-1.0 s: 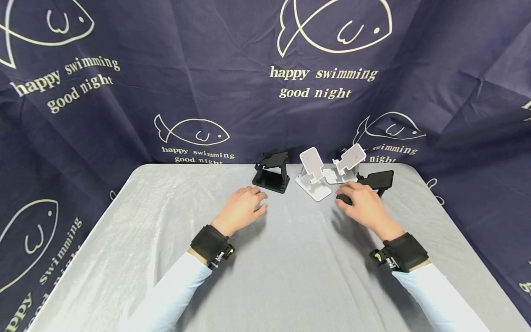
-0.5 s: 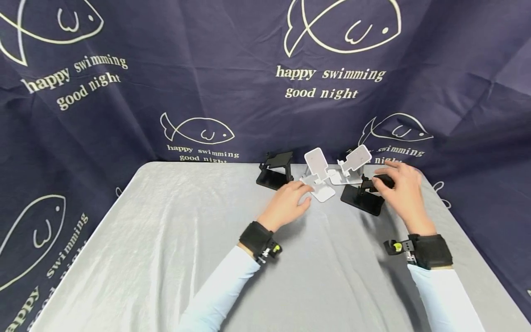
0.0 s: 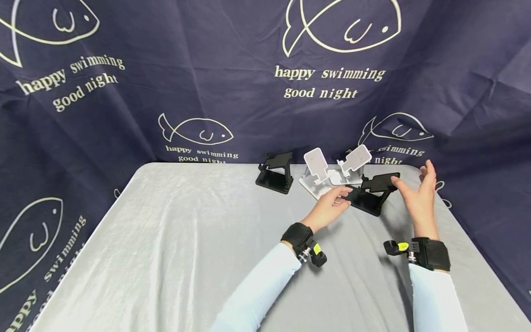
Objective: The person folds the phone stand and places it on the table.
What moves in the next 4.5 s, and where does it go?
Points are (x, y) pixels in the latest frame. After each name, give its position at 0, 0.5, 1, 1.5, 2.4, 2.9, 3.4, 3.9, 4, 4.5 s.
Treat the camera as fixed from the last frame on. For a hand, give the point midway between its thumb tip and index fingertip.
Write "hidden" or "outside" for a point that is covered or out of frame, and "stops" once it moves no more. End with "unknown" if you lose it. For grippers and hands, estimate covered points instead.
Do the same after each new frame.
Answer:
black folding phone stand: (372, 193) (374, 191) (374, 195) (377, 186) (321, 205) (303, 197) (301, 190) (290, 182) (287, 183) (285, 184)
left hand: (350, 197) (359, 193) (365, 198) (365, 187) (319, 194) (300, 190) (270, 173) (278, 178) stops
right hand: (413, 168) (393, 176) (393, 178) (396, 162) (310, 172) (294, 167) (294, 160) (284, 148) (281, 149) (280, 150)

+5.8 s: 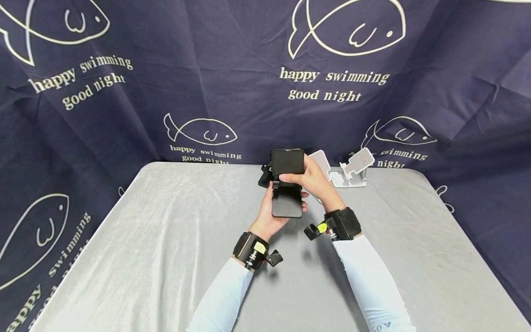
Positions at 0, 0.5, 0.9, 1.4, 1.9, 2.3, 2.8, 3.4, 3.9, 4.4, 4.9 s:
black folding phone stand: (287, 186) (287, 187) (287, 187) (287, 188) (287, 189) (285, 191) (280, 196) (275, 198) (271, 196) (278, 193) (286, 194)
left hand: (283, 182) (283, 183) (282, 183) (283, 181) (282, 183) (280, 183) (274, 182) (268, 181) (267, 180) (269, 179) (276, 183)
right hand: (280, 167) (280, 163) (279, 163) (276, 148) (275, 167) (273, 169) (273, 177) (263, 196) (260, 205) (275, 184) (294, 184)

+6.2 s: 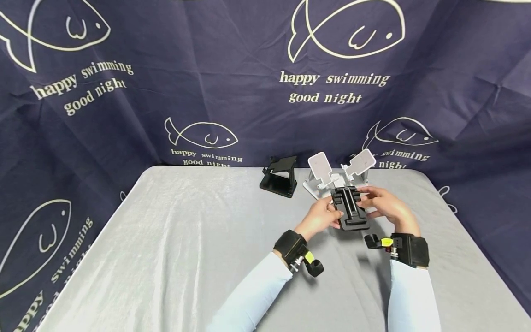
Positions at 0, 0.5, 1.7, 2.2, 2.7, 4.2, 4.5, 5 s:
black folding phone stand: (349, 208) (356, 217) stops
black folding phone stand: (279, 176) (279, 176) (279, 176) (279, 176) (279, 176) (285, 171) (285, 173) (290, 182)
left hand: (341, 208) (343, 213) (343, 216) (337, 217) (309, 197) (275, 161) (273, 162) (282, 172)
right hand: (356, 197) (363, 209) (363, 213) (365, 202) (334, 175) (289, 159) (290, 159) (283, 154)

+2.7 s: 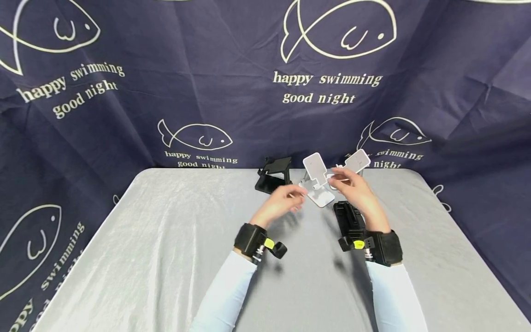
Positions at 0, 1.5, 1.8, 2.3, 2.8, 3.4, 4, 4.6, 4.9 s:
black folding phone stand: (274, 175) (277, 174) (277, 176) (281, 185) (288, 188) (287, 189) (293, 184) (283, 188) (282, 188)
left hand: (304, 198) (270, 162) (268, 163) (276, 173) (287, 182) (286, 184) (243, 165) (272, 175) (273, 176)
right hand: (329, 176) (284, 160) (285, 160) (278, 155) (277, 162) (279, 165) (284, 155) (273, 159) (273, 159)

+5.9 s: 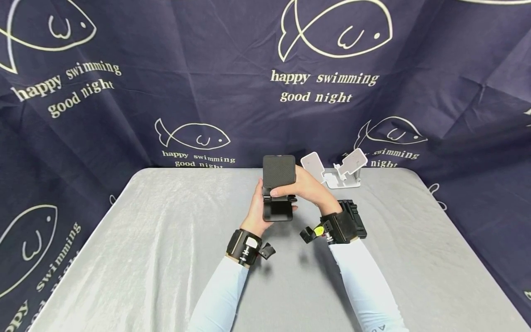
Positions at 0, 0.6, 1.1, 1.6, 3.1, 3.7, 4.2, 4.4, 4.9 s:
black folding phone stand: (279, 188) (280, 192) (280, 193) (280, 193) (279, 195) (275, 195) (272, 200) (269, 201) (270, 196)
right hand: (269, 181) (269, 179) (269, 175) (269, 175) (269, 170) (269, 174) (268, 182) (267, 188) (257, 201)

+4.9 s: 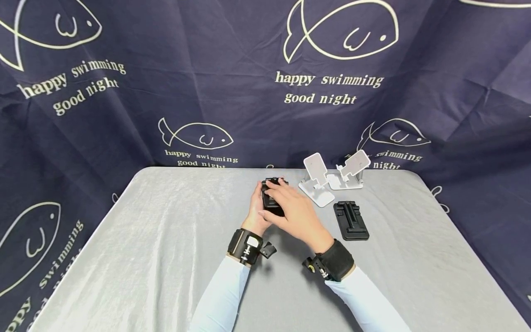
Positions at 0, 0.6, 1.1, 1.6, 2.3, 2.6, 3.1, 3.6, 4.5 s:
black folding phone stand: (273, 196) (271, 197) (273, 198) (276, 197) (300, 202) (312, 213) (317, 221) stops
left hand: (267, 180) (267, 180) (268, 180) (266, 180) (290, 200) (301, 212) (302, 215) (303, 217) (305, 225)
right hand: (261, 201) (261, 204) (266, 196) (286, 189) (308, 197) (319, 208) (325, 221) stops

